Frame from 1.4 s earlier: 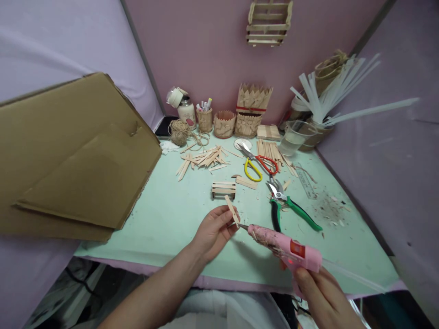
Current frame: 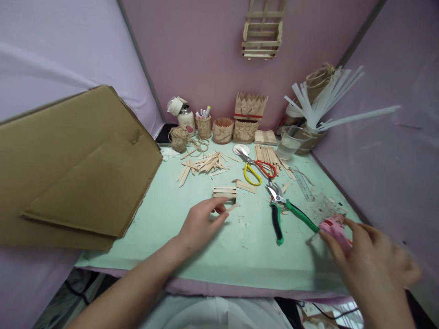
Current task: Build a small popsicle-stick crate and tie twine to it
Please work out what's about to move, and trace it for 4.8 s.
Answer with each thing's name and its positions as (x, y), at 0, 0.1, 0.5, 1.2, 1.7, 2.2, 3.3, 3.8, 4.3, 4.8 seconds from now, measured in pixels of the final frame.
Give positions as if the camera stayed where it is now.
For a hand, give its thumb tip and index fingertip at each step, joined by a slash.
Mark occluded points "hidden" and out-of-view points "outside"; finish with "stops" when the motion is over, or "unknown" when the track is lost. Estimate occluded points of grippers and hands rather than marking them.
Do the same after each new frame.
short popsicle stick: (230, 209) (231, 210) (230, 206) (224, 205) (219, 201) (220, 201) (221, 201) (226, 200) stops
left hand: (228, 214)/(230, 202) (226, 214)/(229, 196) (227, 211)/(234, 197) (214, 211)/(217, 179) (219, 212)/(219, 184) (220, 202)/(219, 184) stops
right hand: (320, 230)/(335, 219) (292, 226)/(299, 213) (234, 210)/(232, 210) (233, 203)/(233, 205) (229, 200)/(227, 202) (231, 200)/(226, 201) (230, 200)/(229, 199) (240, 200)/(240, 201) stops

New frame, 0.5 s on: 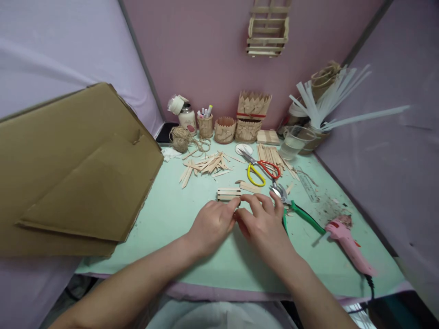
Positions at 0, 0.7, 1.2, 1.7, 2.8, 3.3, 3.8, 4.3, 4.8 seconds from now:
short popsicle stick: (236, 209) (229, 207) (224, 203) (225, 203) (226, 203) stops
left hand: (233, 214)/(241, 200) (219, 213)/(221, 181) (224, 214)/(223, 185) (225, 204)/(224, 186) (224, 203)/(224, 188) (223, 202)/(223, 188) (223, 202)/(224, 188) (223, 202)/(224, 188) (222, 208)/(221, 183)
right hand: (241, 213)/(238, 213) (239, 205)/(238, 207) (235, 202)/(232, 204) (236, 203)/(231, 203) (236, 202)/(235, 201) (245, 202)/(245, 203) (244, 200)/(243, 204) (244, 200)/(243, 205) (245, 208)/(246, 191)

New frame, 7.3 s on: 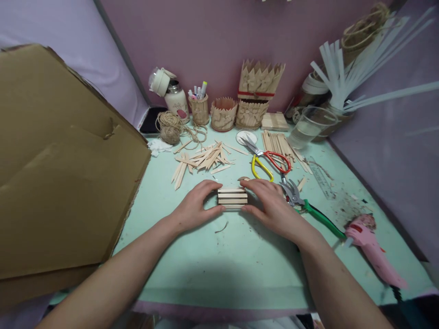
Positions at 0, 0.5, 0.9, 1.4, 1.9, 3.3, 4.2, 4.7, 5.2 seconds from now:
pink hot glue gun: (371, 248) (371, 248) (371, 248) (371, 248) (371, 248) (371, 248) (368, 243) (370, 241) (346, 248)
short popsicle stick: hidden hidden hidden (255, 186) (254, 185) (274, 267) (240, 246) (237, 246) (245, 253)
left hand: (224, 207)/(224, 187) (224, 206)/(225, 187) (223, 206)/(224, 186) (222, 210)/(222, 179) (222, 211)/(222, 177) (263, 271)/(275, 262) (241, 247)/(241, 245) (242, 247)/(237, 239) (248, 257)/(244, 246)
right hand: (245, 205)/(239, 184) (244, 205)/(239, 186) (244, 205)/(240, 184) (273, 187)/(270, 188) (271, 191)/(268, 193) (288, 270)/(285, 275) (360, 247)/(369, 235) (365, 241)/(366, 247) unknown

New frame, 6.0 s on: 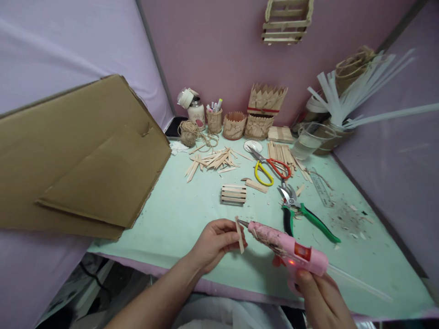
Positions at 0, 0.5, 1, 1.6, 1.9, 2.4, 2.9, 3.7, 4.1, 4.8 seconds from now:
pink hot glue gun: (291, 249) (291, 249) (299, 254) (293, 264) (292, 264) (292, 264) (366, 242) (361, 249) stops
short popsicle stick: (240, 235) (240, 235) (237, 230) (233, 225) (233, 225) (234, 226) (231, 221) (243, 221) (244, 222) (238, 221)
left hand: (241, 235)/(241, 232) (242, 234)/(241, 232) (240, 230)/(238, 226) (235, 224)/(234, 221) (235, 225)/(234, 222) (236, 227)/(236, 224) (234, 223)/(233, 219) (239, 223)/(239, 206) (238, 221)/(247, 208) (230, 218)/(238, 197)
right hand: (291, 273)/(280, 263) (292, 268)/(280, 263) (304, 278)/(292, 266) (298, 292)/(289, 278) (298, 293)/(291, 276) (299, 291)/(292, 275) (355, 250)/(351, 253) (262, 232)/(263, 221) (250, 219)/(246, 221) (249, 217)/(247, 221)

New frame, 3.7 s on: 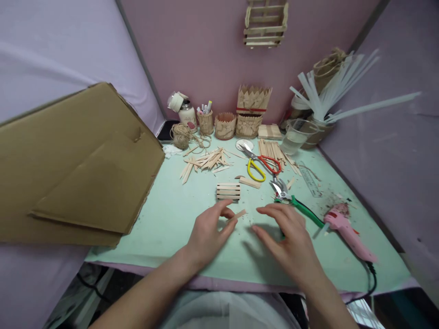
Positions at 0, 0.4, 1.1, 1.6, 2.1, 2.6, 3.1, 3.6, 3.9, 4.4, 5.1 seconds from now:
small popsicle-stick crate: (228, 192) (228, 192) (228, 192) (227, 192) (228, 184) (225, 183) (223, 184) (223, 184) (223, 184) (226, 185) (228, 181)
short popsicle stick: (237, 216) (239, 217) (234, 217) (236, 206) (231, 187) (224, 187) (223, 188) (224, 188) (224, 188) (229, 188) (229, 187)
left hand: (234, 218)/(233, 202) (234, 216)/(241, 204) (225, 215)/(232, 194) (218, 199)/(230, 183) (221, 193)/(229, 180) (220, 195)/(228, 179) (223, 190)/(228, 179) (221, 187)/(228, 179) stops
right hand: (256, 224)/(256, 213) (244, 214)/(241, 216) (243, 212)/(242, 216) (248, 203)/(246, 207) (240, 186)/(239, 188) (231, 183)/(230, 186) (230, 185)/(230, 187) (230, 186)/(229, 188) (230, 186)/(229, 189) (246, 185)/(245, 188) (243, 187)/(243, 192)

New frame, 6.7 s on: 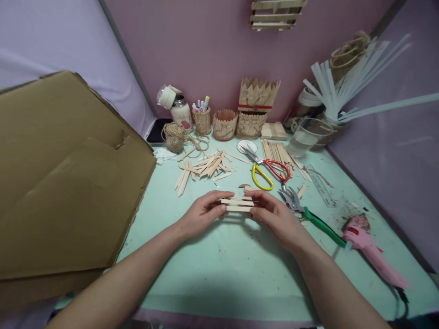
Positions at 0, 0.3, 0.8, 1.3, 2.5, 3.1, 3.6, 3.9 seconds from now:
right hand: (247, 208)/(246, 197) (249, 213)/(248, 195) (249, 212)/(247, 194) (249, 213)/(248, 195) (249, 206)/(245, 196) (247, 208)/(245, 196) (255, 197)/(244, 194) (264, 192)/(261, 187)

